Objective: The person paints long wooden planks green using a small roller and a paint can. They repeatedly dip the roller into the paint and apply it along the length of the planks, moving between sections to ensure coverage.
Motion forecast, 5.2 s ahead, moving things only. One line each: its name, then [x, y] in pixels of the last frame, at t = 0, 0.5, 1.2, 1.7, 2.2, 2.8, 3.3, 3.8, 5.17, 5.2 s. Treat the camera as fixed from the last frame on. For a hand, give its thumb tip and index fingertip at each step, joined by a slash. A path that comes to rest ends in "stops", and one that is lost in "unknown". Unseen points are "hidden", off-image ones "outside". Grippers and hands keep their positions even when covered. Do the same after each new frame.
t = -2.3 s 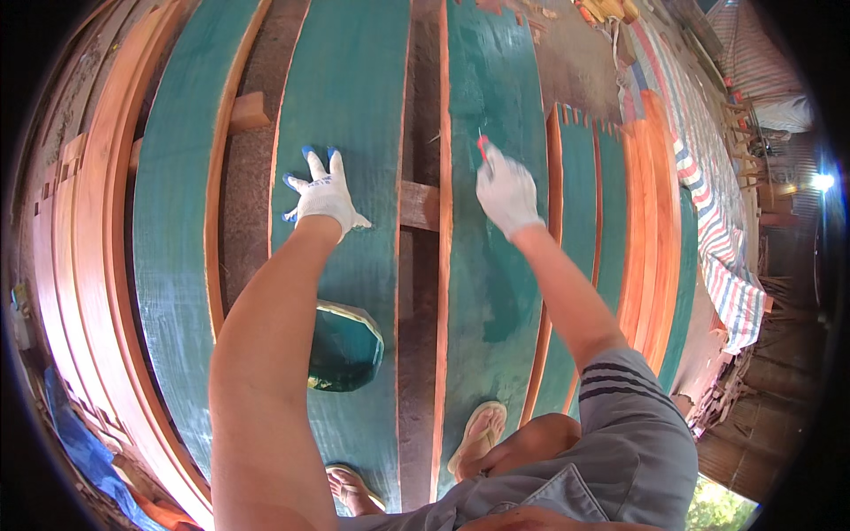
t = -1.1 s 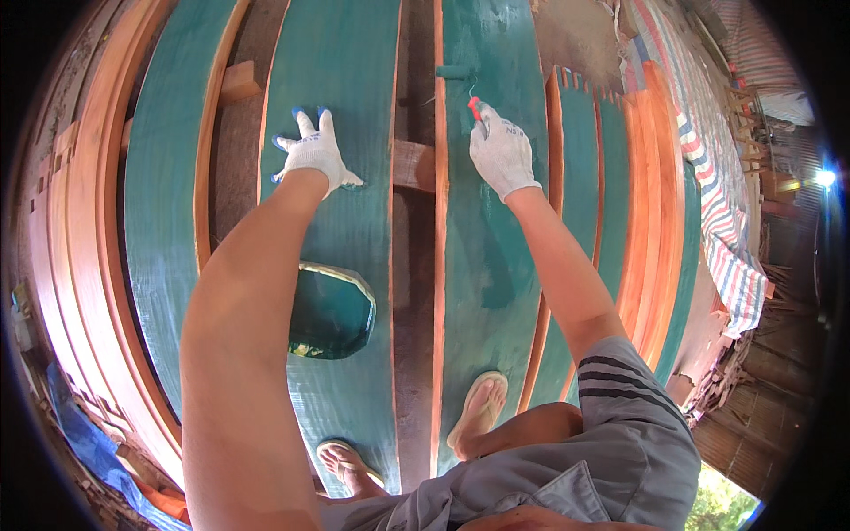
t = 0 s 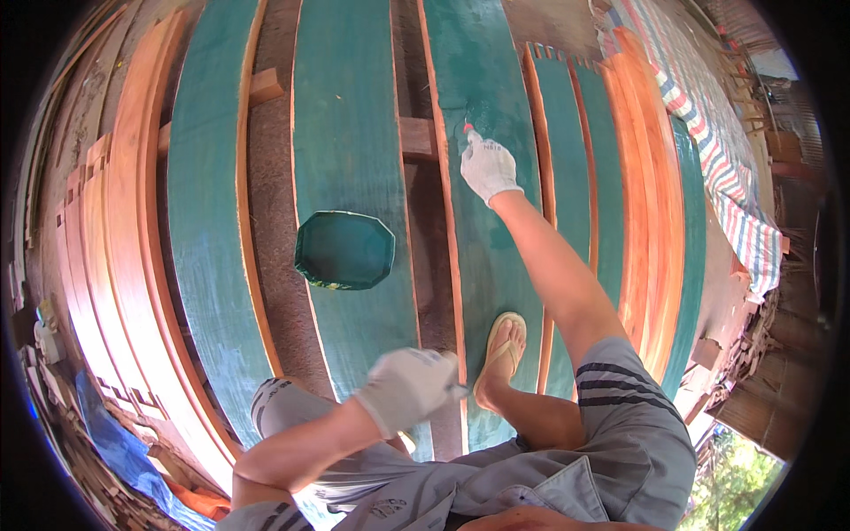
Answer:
small paint roller with red handle: [466, 122] [477, 116] [484, 161] [497, 243] [489, 244] [495, 305] [485, 285] [490, 293] [490, 390] [490, 389]
left hand: [460, 393]/[444, 369] [452, 403]/[442, 387] [452, 403]/[444, 386] [448, 397]/[447, 384] [443, 401]/[447, 391] [451, 416]/[445, 401] [425, 425]/[418, 408] [438, 438]/[431, 423] [429, 447]/[427, 436] [428, 446]/[426, 434]
right hand: [468, 149]/[471, 138] [481, 138]/[482, 126] [489, 185]/[491, 171] [504, 271]/[505, 252] [495, 271]/[496, 252] [500, 330]/[501, 311] [489, 316]/[491, 296] [492, 326]/[494, 305] [492, 410]/[493, 391] [492, 416]/[493, 397]

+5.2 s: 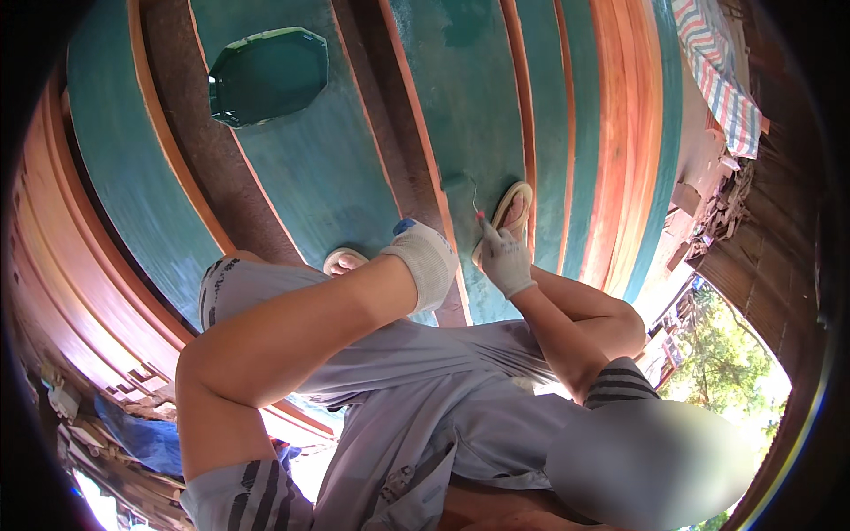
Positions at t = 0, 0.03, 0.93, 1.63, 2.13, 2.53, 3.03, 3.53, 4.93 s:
small paint roller with red handle: [475, 208] [476, 209] [475, 128] outside outside hidden hidden hidden hidden
left hand: [423, 286]/[417, 273] [421, 284]/[416, 271] [428, 262]/[425, 238] [453, 182]/[440, 170] [355, 192]/[334, 200] [355, 188]/[337, 196] [377, 174]/[364, 179] [383, 162]/[373, 169] outside
right hand: [482, 232]/[479, 210] [484, 239]/[481, 217] [488, 156]/[489, 133] outside outside unknown

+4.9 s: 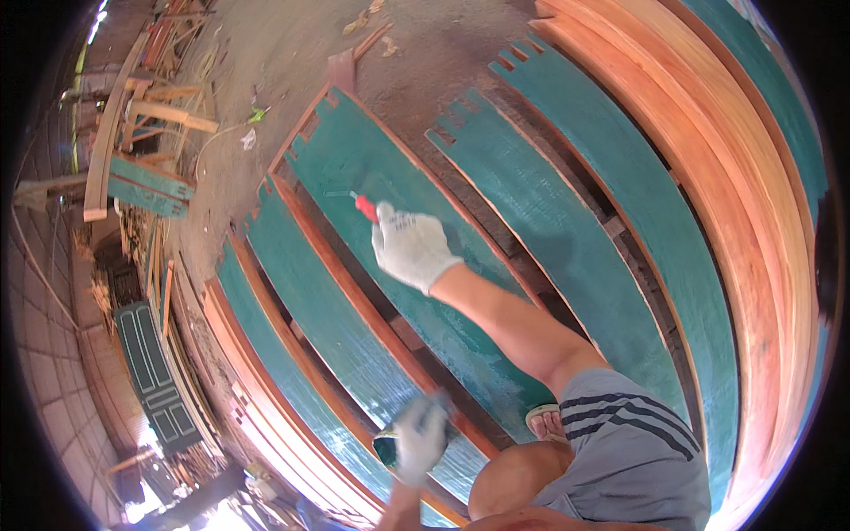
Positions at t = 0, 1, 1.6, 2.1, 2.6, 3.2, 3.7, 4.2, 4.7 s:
small paint roller with red handle: [356, 198] [312, 309] [315, 306] [322, 289] [319, 288] [315, 289] [363, 288] [380, 155] [407, 183]
left hand: [439, 409]/[441, 400] [323, 310]/[334, 309] [327, 307]/[339, 305] [333, 292]/[344, 289] [331, 293]/[343, 294] [327, 292]/[337, 289] [383, 291]/[401, 279] [428, 458]/[424, 427] [423, 497]/[417, 477]
right hand: [378, 228]/[388, 221] [339, 57]/[356, 63] [356, 87]/[376, 97] [304, 139]/[288, 140] [316, 142]/[315, 155] [402, 316]/[407, 312] [410, 327]/[408, 298] [398, 178]/[414, 175] [427, 209]/[443, 209]

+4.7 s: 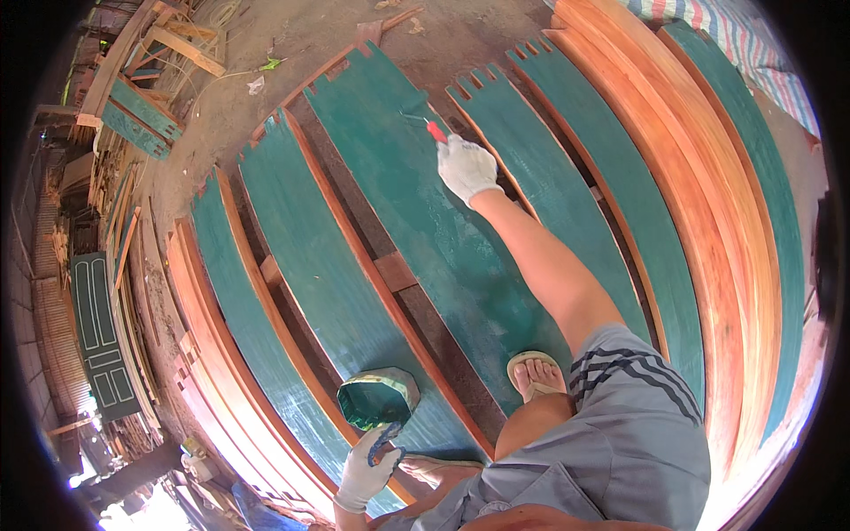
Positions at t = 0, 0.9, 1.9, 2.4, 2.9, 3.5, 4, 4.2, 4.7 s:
small paint roller with red handle: [428, 122] [436, 113] [479, 185] [513, 241] [562, 334] [589, 344] [515, 122] [487, 101] [548, 170]
left hand: [399, 451]/[393, 427] [419, 453]/[410, 423] [424, 456]/[419, 423] [421, 459]/[417, 426] [380, 459]/[375, 426] [392, 455]/[389, 421] [388, 455]/[379, 420] stops
right hand: [441, 146]/[452, 153] [446, 135]/[458, 141] [495, 215]/[505, 220] [529, 277]/[537, 277] [578, 366]/[581, 362] [606, 373]/[605, 376] [531, 138]/[524, 146] [501, 109]/[496, 116] [567, 184]/[559, 199]

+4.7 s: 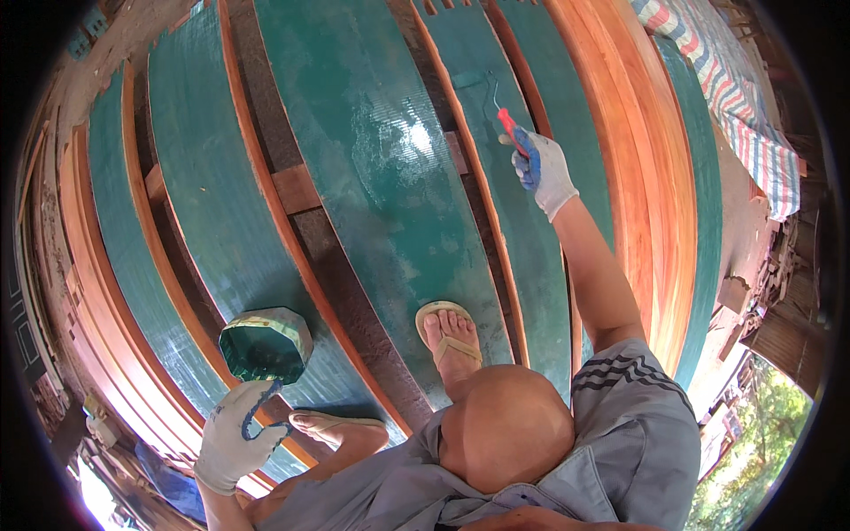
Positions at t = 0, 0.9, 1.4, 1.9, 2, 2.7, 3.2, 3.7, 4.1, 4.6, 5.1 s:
small paint roller with red handle: [499, 108] [497, 107] [473, 59] [506, 109] [488, 76] [524, 171] [468, 60] [472, 71] [509, 149] [543, 284] [520, 195]
left hand: [286, 432]/[268, 387] [280, 428]/[260, 383] [278, 427]/[256, 383] [272, 419]/[258, 372] [272, 424]/[256, 376] [279, 424]/[255, 377] [280, 431]/[255, 386] [273, 431]/[256, 384] [270, 426]/[258, 377] [281, 431]/[259, 381] [283, 430]/[259, 382]
right hand: [517, 127]/[502, 141] [514, 126]/[500, 138] [487, 76]/[476, 89] [524, 128]/[509, 141] [505, 97]/[491, 110] [539, 188]/[526, 201] [483, 74]/[471, 90] [485, 87]/[477, 104] [521, 169]/[511, 185] [553, 306]/[541, 318] [533, 217]/[521, 232]

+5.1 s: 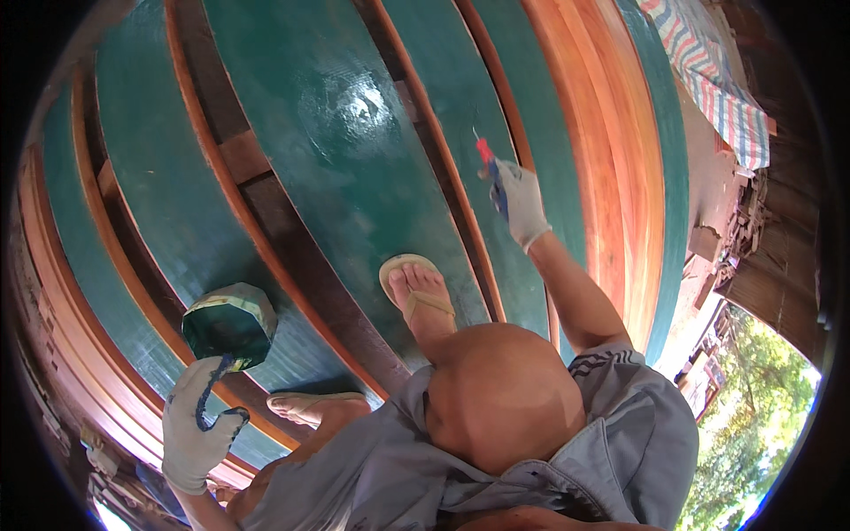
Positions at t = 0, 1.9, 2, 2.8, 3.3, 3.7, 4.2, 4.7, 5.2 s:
small paint roller with red handle: [478, 138] [517, 282] [522, 290] [518, 296] [517, 300] [505, 233] [505, 204] outside outside
left hand: [251, 412]/[223, 364] [240, 419]/[209, 359] [241, 418]/[211, 359] [243, 404]/[215, 341] [244, 408]/[216, 344] [244, 411]/[213, 343] [261, 396]/[229, 339] [235, 368]/[222, 329] [239, 356]/[228, 316]
right hand: [493, 160]/[482, 177] [525, 294]/[515, 303] [527, 303]/[518, 312] [528, 317]/[524, 320] [526, 319]/[522, 323] [516, 263]/[513, 270] [515, 225]/[521, 235] [457, 8]/[464, 4] [448, 11]/[458, 7]

